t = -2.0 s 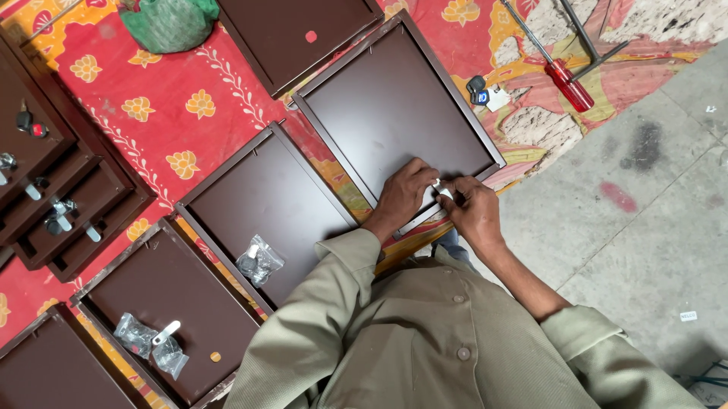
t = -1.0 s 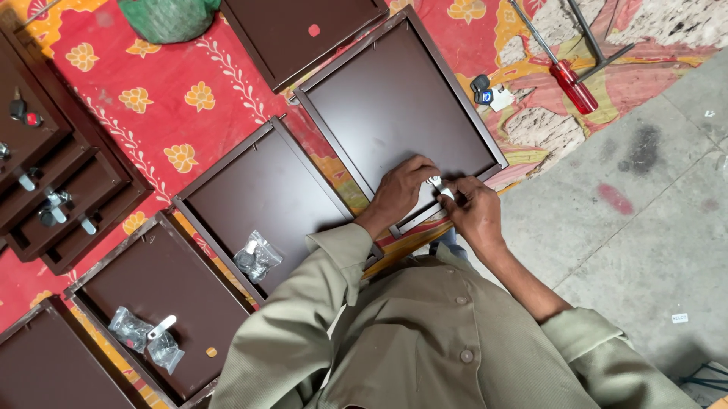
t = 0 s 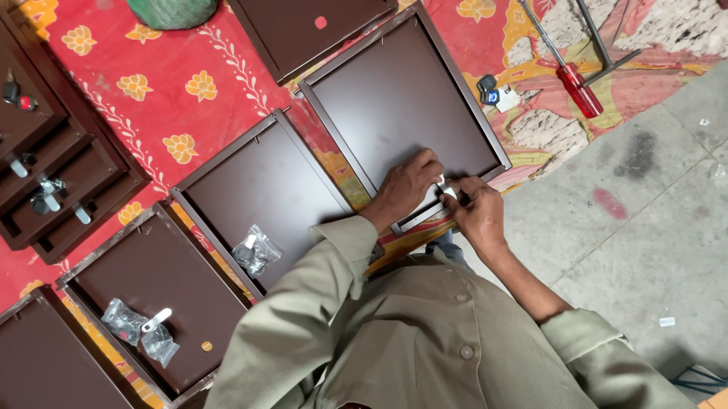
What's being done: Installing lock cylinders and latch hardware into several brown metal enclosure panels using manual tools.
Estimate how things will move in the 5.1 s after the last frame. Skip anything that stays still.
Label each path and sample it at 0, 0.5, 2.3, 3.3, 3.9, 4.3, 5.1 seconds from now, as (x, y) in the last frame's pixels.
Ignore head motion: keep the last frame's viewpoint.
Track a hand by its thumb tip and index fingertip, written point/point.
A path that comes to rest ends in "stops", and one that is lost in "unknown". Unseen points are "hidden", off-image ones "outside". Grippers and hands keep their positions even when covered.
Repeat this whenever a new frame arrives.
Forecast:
red-handled screwdriver: (564, 68) (564, 68) (589, 81) (451, 132) (445, 142) (412, 168) (496, 184)
left hand: (436, 179)/(437, 173) (431, 180)/(447, 166) (457, 149)/(458, 101) (447, 161)/(452, 161) (460, 170)/(451, 169) (450, 199)/(450, 167) (462, 192)/(464, 176)
right hand: (445, 199)/(456, 193) (447, 199)/(456, 189) (604, 106)/(640, 96) (489, 117)/(484, 82) (513, 127)/(511, 102) (477, 177)/(499, 152) (559, 200)/(552, 177)

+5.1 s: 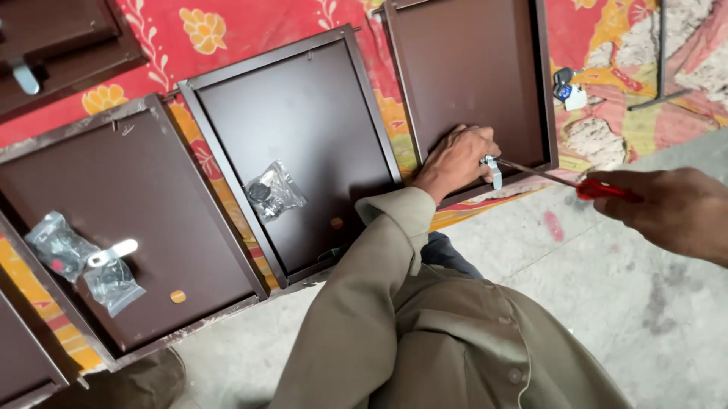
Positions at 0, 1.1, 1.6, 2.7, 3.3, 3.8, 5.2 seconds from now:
brown metal panel: (472, 85) (472, 85) (472, 85) outside outside outside (709, 0)
red-handled screwdriver: (582, 187) (663, 200) outside stops
bunch of black-headed keys: (562, 83) (562, 83) hidden (670, 17) (582, 99) outside (645, 51)
left hand: (490, 174)/(496, 156) (499, 186)/(496, 142) (514, 209)/(511, 184) outside outside outside (727, 93)/outside
right hand: (604, 207)/(596, 181) (651, 206)/(660, 183) (579, 37)/(594, 39) (669, 17)/(677, 15) (590, 89)/(578, 75) outside (662, 59)/(633, 84)

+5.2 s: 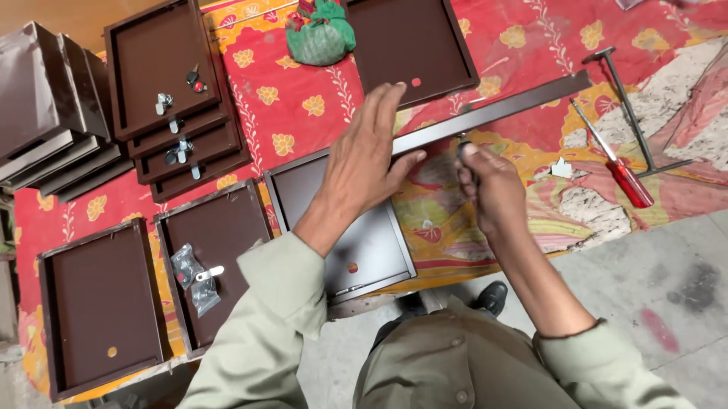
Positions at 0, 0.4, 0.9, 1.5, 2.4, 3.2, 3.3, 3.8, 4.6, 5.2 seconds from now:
brown metal panel: (461, 123) (474, 130) (474, 133) (471, 126) (465, 195) (458, 195) stops
metal T-handle wrench: (628, 111) (628, 111) (628, 111) (628, 111) (628, 111) (628, 111) (628, 111) (628, 111) (540, 140) (440, 260)
bunch of black-headed keys: (464, 150) (480, 162) (482, 167) (472, 152) (552, 229) (442, 168) stops
silver cam latch: hidden (494, 108) (488, 113) (481, 189) (475, 256) stops
left hand: (425, 153)/(407, 83) (441, 156)/(406, 69) (442, 167)/(417, 83) (438, 157)/(419, 106) (453, 285)/(461, 243) (491, 270)/(475, 263) (491, 272)/(477, 265) (490, 276)/(469, 257) (461, 244)/(422, 213) (476, 282)/(453, 235)
right hand: (462, 152)/(459, 166) (492, 140)/(466, 163) (463, 164)/(483, 155) (460, 160)/(462, 165) (566, 227)/(547, 216) (519, 258)/(524, 250) (519, 260)/(523, 253) (614, 222)/(644, 204) (590, 165)/(570, 143) (469, 269)/(460, 245)

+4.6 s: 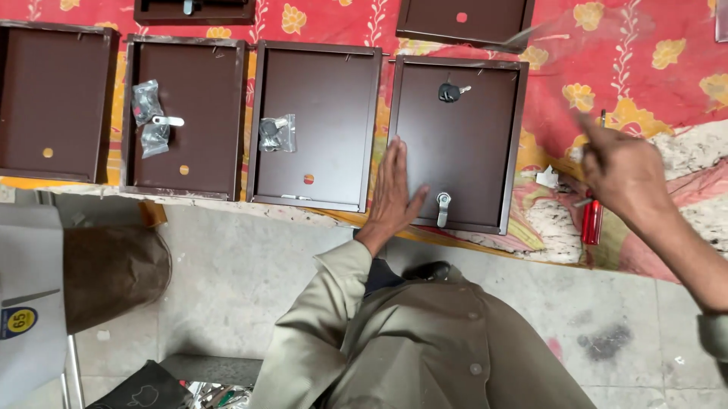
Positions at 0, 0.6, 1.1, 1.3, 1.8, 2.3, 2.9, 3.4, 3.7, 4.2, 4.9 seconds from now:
metal T-handle wrench: (560, 93) (397, 181) (396, 174) (363, 138) (396, 111) (719, 139) (645, 207) (645, 207) hidden hidden hidden
small clear plastic bag: (278, 133) (278, 133) (278, 133) (278, 133) (278, 133) (278, 133) (278, 133) (278, 133) (285, 141) (319, 177) (350, 179)
silver cam latch: (296, 198) (296, 198) (296, 198) (296, 198) (296, 198) (296, 198) (296, 198) (296, 198) (296, 198) (296, 198) (272, 183)
left hand: (430, 188)/(403, 142) (431, 231)/(427, 178) (431, 236)/(434, 193) (429, 234)/(432, 187) (429, 228)/(435, 180) (424, 227)/(429, 209) (425, 225)/(429, 215) (290, 216)/(289, 206) (278, 156)/(281, 144) (282, 159)/(284, 147) (297, 184)/(305, 181)
right hand: (596, 151)/(588, 120) (423, 212)/(426, 186) (467, 231)/(470, 199) (422, 232)/(438, 201) (446, 215)/(481, 198) (727, 225)/(721, 218) (561, 217)/(577, 198) (543, 253)/(574, 239) (440, 222)/(444, 207) (329, 174)/(333, 173) (362, 174)/(360, 179)

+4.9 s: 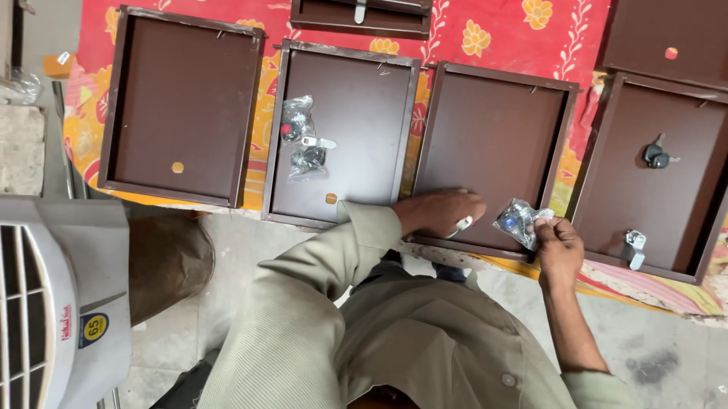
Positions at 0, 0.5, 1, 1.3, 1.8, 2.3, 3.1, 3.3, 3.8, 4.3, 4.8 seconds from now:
small clear plastic bag: (521, 222) (494, 216) (496, 207) (493, 215) (494, 213) (489, 214) (480, 223) (484, 225) (488, 227) (487, 216) (497, 215)
silver cam latch: (461, 225) (419, 182) (373, 135) stops
left hand: (460, 219)/(471, 217) (385, 144)/(391, 123) (499, 233)/(498, 210) (489, 221)/(488, 219) (496, 233)/(494, 216) (487, 221)/(489, 215) (481, 217)/(476, 216) (483, 214)/(480, 217) (484, 220)/(480, 219) (477, 220)/(472, 220) (480, 217)/(502, 196)
right hand: (539, 220)/(536, 224) (507, 213)/(504, 210) (497, 210)/(494, 216) (497, 216)/(495, 219) (501, 214)/(499, 221) (501, 218)/(501, 212) (479, 229)/(482, 229) (489, 227)/(485, 227) (503, 221)/(504, 222) (495, 223)/(501, 226) (517, 215)/(503, 213)

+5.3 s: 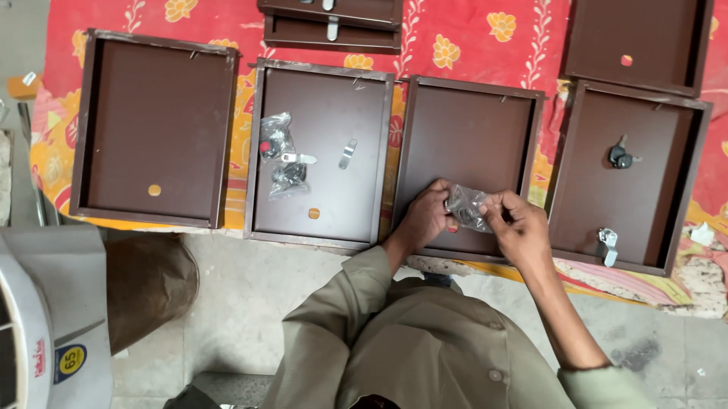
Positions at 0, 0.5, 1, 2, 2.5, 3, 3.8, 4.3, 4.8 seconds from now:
small clear plastic bag: (469, 207) (556, 234) (726, 236) hidden hidden hidden hidden hidden hidden
silver lock cylinder: hidden (450, 203) (460, 207) (461, 217) (466, 225) (463, 212) (462, 212) (460, 214) (458, 217)
bunch of black-headed keys: hidden (449, 188) (464, 192) (387, 183) (346, 178) stops
left hand: (447, 192)/(455, 191) (438, 172)/(464, 180) (448, 179)/(471, 186) (354, 193)/(349, 166) (455, 226)/(461, 216) (460, 208)/(453, 211) (450, 197)/(448, 216) (452, 206)/(449, 219) (452, 211)/(454, 208)
right hand: (486, 206)/(488, 207) (582, 241)/(582, 234) outside (456, 222)/(451, 205) (458, 232)/(467, 222) (467, 220)/(468, 210) (468, 221)/(471, 207) (464, 224)/(468, 211) (459, 226)/(462, 213)

